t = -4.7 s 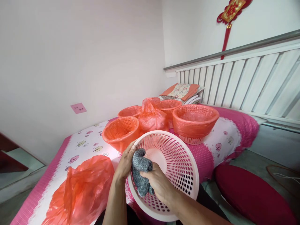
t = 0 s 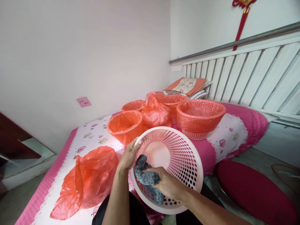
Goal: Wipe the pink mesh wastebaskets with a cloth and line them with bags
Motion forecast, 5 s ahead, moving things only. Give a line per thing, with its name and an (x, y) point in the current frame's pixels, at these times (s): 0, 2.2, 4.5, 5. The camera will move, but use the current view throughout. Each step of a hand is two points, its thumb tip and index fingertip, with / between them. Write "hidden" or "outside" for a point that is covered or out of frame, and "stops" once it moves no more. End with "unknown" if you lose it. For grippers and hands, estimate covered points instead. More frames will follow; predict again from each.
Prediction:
pale pink mesh wastebasket: (166, 169) (167, 172) (170, 175) (169, 174)
left hand: (144, 141)/(147, 136) (147, 145)/(150, 139) (146, 151)/(148, 138) (146, 152)/(149, 139)

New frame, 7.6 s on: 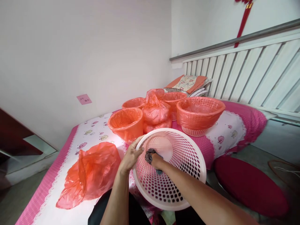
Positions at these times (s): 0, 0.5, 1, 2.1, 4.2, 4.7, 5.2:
pale pink mesh wastebasket: (169, 168) (170, 168) (168, 166) (157, 163) hidden (173, 163) (169, 161)
gray cleaning cloth: (151, 158) (151, 162) (155, 188) (160, 183) (154, 148) (151, 153) hidden
left hand: (147, 147)/(148, 135) (147, 147)/(148, 136) (147, 145)/(148, 133) (136, 141)/(138, 132) unknown
right hand: (150, 163)/(149, 159) (147, 168)/(147, 164) (165, 203)/(156, 199) (165, 191)/(162, 185) (160, 151)/(154, 147) (144, 153)/(143, 149) unknown

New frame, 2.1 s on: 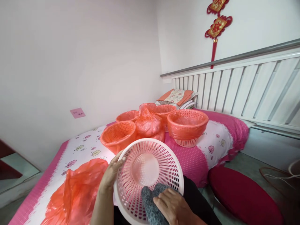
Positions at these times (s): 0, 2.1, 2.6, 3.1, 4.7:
pale pink mesh wastebasket: (149, 180) hidden (166, 179) (162, 177) (149, 170)
gray cleaning cloth: (153, 203) (147, 163) (145, 169) hidden (151, 169)
right hand: (157, 212)/(155, 205) (153, 166)/(147, 162) (137, 169)/(137, 164) unknown

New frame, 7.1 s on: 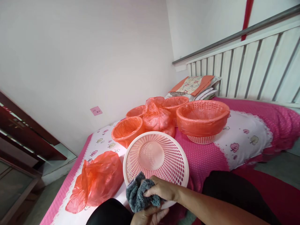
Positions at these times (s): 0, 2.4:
pale pink mesh wastebasket: (156, 169) (167, 176)
gray cleaning cloth: (141, 193) (150, 171)
left hand: (162, 207)/(156, 184) (173, 215)/(171, 205)
right hand: (146, 196)/(146, 197) (146, 175)/(147, 176)

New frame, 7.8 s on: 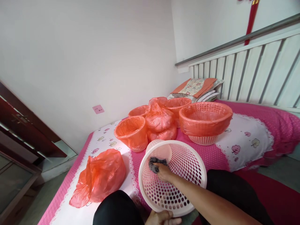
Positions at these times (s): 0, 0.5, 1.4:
gray cleaning cloth: (153, 171) (153, 174) (162, 205)
left hand: (173, 213)/(171, 200) (169, 211)/(165, 192) unknown

